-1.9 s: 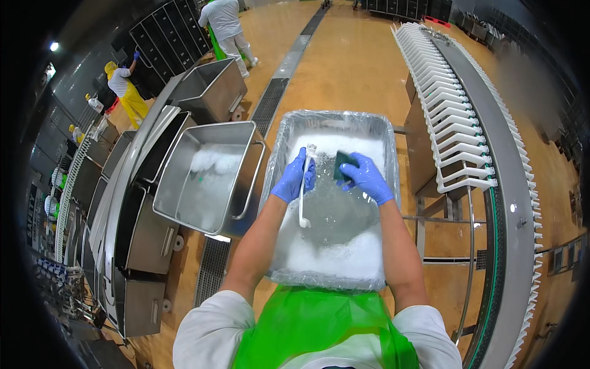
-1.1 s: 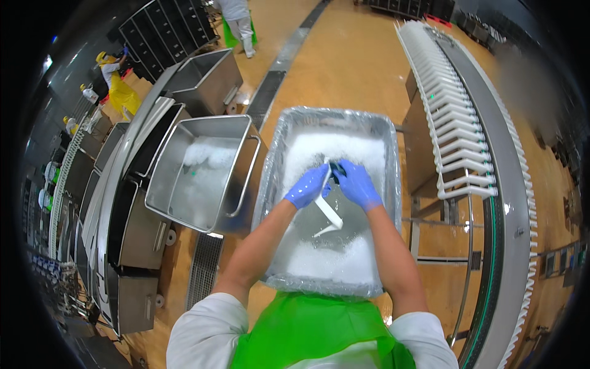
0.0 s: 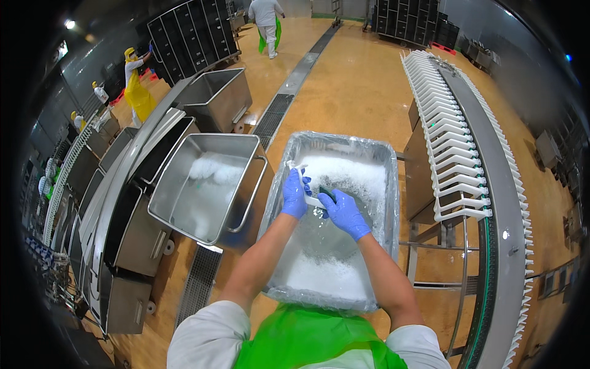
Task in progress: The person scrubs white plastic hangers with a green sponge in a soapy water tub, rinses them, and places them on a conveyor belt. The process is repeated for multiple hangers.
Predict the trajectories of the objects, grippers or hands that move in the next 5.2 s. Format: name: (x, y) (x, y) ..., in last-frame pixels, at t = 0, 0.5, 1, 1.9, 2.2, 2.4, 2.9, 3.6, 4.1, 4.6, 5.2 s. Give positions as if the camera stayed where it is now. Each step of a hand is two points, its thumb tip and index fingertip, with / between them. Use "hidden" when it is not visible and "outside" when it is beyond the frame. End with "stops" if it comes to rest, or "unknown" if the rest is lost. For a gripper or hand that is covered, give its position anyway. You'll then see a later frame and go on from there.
green scouring sponge: (326, 196) (310, 215) (314, 210) (321, 200) (320, 209) (320, 215) (326, 190) (315, 240) (310, 220) hidden hidden
white plastic hanger: (309, 197) (298, 196) (305, 199) (318, 205) (327, 213) (309, 202) (303, 196) (296, 207) (288, 198) (321, 189) (449, 221)
left hand: (294, 169)/(305, 168) (288, 163)/(299, 169) (342, 201)/(337, 217) (319, 171)/(327, 184) (326, 172)/(332, 180) (299, 164)/(308, 171) (288, 163)/(297, 169) (277, 159)/(295, 179) (279, 163)/(288, 174) (336, 156)/(350, 155) (482, 224)/(488, 211)
right hand: (323, 194)/(325, 203) (298, 226)/(305, 223) (342, 217)/(342, 215) (308, 208)/(307, 201) (322, 199)/(318, 205) (320, 199)/(312, 212) (338, 183)/(326, 189) (302, 225)/(303, 239) (305, 209)/(301, 217) (344, 252)/(352, 252) (320, 234)/(319, 223)

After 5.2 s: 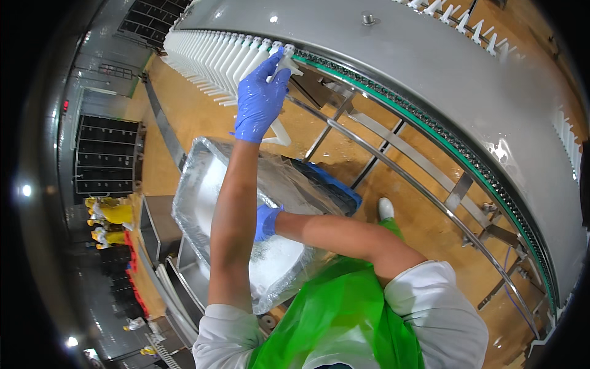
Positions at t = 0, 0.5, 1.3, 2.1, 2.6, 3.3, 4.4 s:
green scouring sponge: hidden hidden hidden hidden (273, 88) (253, 221) hidden
white plastic hanger: (275, 115) (279, 106) (260, 84) (275, 100) stops
left hand: (289, 73)/(281, 55) (295, 65)/(291, 55) (293, 75)/(292, 51) (261, 153)/(264, 141) (262, 249)/(261, 250) (275, 229)/(274, 221) (294, 223)/(297, 221)
right hand: (253, 237)/(247, 230) (255, 243)/(248, 239) (240, 244)/(225, 233) (258, 243)/(262, 237) (263, 81)/(272, 75) (256, 223)/(255, 218) (278, 207)/(279, 200)

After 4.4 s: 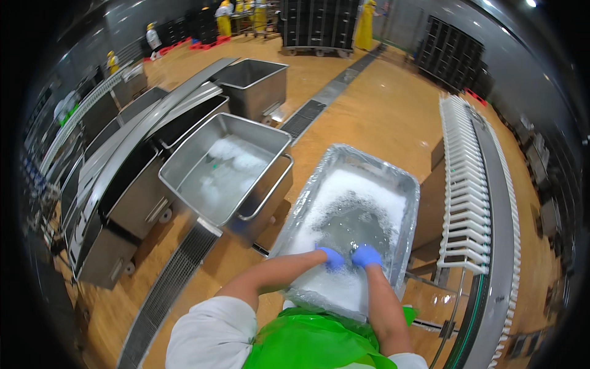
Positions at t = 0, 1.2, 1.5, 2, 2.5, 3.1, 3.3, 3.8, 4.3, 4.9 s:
green scouring sponge: hidden (366, 221) (357, 227) (371, 223) (371, 221) (370, 227) (366, 228) (355, 242) (376, 221) (370, 228)
white plastic hanger: hidden (356, 220) (347, 224) (336, 229) (349, 229) (351, 229) (345, 230) (345, 216) (345, 209) (334, 230)
left hand: (338, 271)/(336, 270) (361, 222)/(366, 222) (350, 230)/(352, 235) (366, 235)/(357, 233) (365, 228)/(353, 229) (361, 226)/(354, 225) (357, 232)/(353, 231) (354, 216)/(342, 218) (356, 205)/(352, 215) (359, 218)/(355, 227)
right hand: (354, 256)/(357, 254) (359, 218)/(358, 218) (352, 226)/(357, 229) (367, 223)/(373, 225) (373, 213)/(362, 221) (372, 215)/(366, 220) (366, 217)/(361, 221) (354, 241)/(351, 242) (374, 217)/(372, 214) (367, 221)/(364, 216)

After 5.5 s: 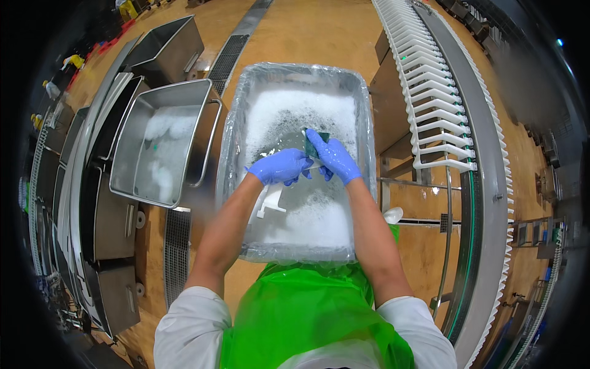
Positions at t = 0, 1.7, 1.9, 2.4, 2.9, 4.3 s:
green scouring sponge: (316, 144) (341, 124) (323, 129) (356, 116) (322, 123) (307, 128)
white plastic hanger: (279, 181) (323, 126) (321, 121) (324, 121) (332, 125) (316, 106)
left hand: (312, 165)/(308, 170) (311, 136)/(313, 140) (305, 135)/(306, 139) (310, 136)/(310, 137) (319, 146)/(304, 123) (289, 122)/(292, 135)
right hand: (306, 137)/(313, 155) (332, 120)/(331, 121) (323, 120)/(322, 124) (349, 111)/(344, 109) (314, 118)/(309, 122) (300, 127)/(297, 128)

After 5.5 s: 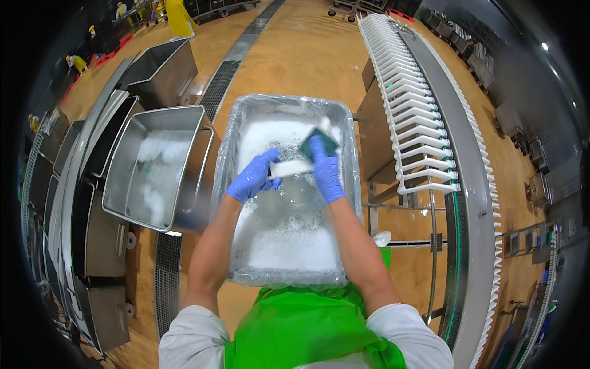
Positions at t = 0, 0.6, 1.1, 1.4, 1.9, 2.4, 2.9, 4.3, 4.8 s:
green scouring sponge: (318, 145) (287, 166) (299, 159) (302, 154) (298, 157) (284, 175) (286, 191) (297, 161) (291, 172)
white plastic hanger: (302, 166) (302, 150) (303, 142) (315, 142) (310, 146) (262, 160) (288, 171) (281, 199) (275, 201)
left hand: (273, 149)/(280, 165) (269, 146)/(281, 158) (273, 148)/(283, 160) (290, 158)/(291, 174) (271, 146)/(284, 159) (242, 131)/(257, 133) (289, 179)/(287, 187) (289, 174)/(290, 178) (285, 172)/(286, 179)
right hand: (310, 143)/(307, 146) (280, 162)/(291, 158) (301, 149)/(297, 151) (313, 146)/(295, 152) (301, 147)/(294, 148) (284, 173)/(283, 176) (298, 192)/(295, 188) (290, 161)/(293, 159) (292, 171)/(288, 160)

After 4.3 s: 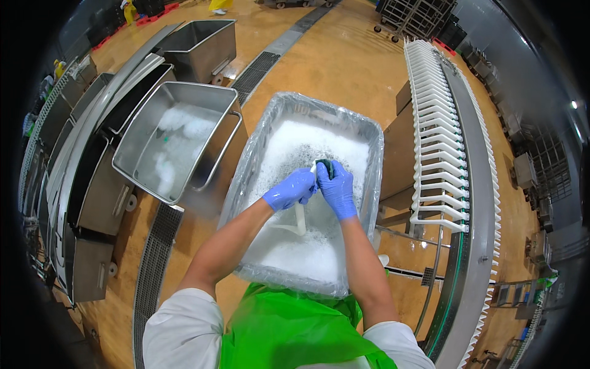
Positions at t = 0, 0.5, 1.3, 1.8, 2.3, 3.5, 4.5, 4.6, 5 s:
green scouring sponge: (324, 169) (317, 178) (315, 173) (323, 168) (323, 171) (327, 178) (316, 184) (316, 183) (332, 181)
left hand: (315, 179)/(314, 184) (311, 177)/(310, 183) (307, 176)/(307, 179) (309, 178)/(311, 183) (313, 186)/(317, 179) (318, 198)/(316, 200) (310, 194)/(306, 196) (309, 196)/(308, 197) (321, 195)/(316, 200)
right hand: (318, 167)/(320, 166) (317, 177)/(317, 166) (315, 173)/(315, 162) (316, 165)/(320, 156) (316, 165)/(312, 167) (316, 173)/(318, 172) (310, 182)/(311, 181) (310, 180)/(312, 180) (330, 169)/(329, 176)

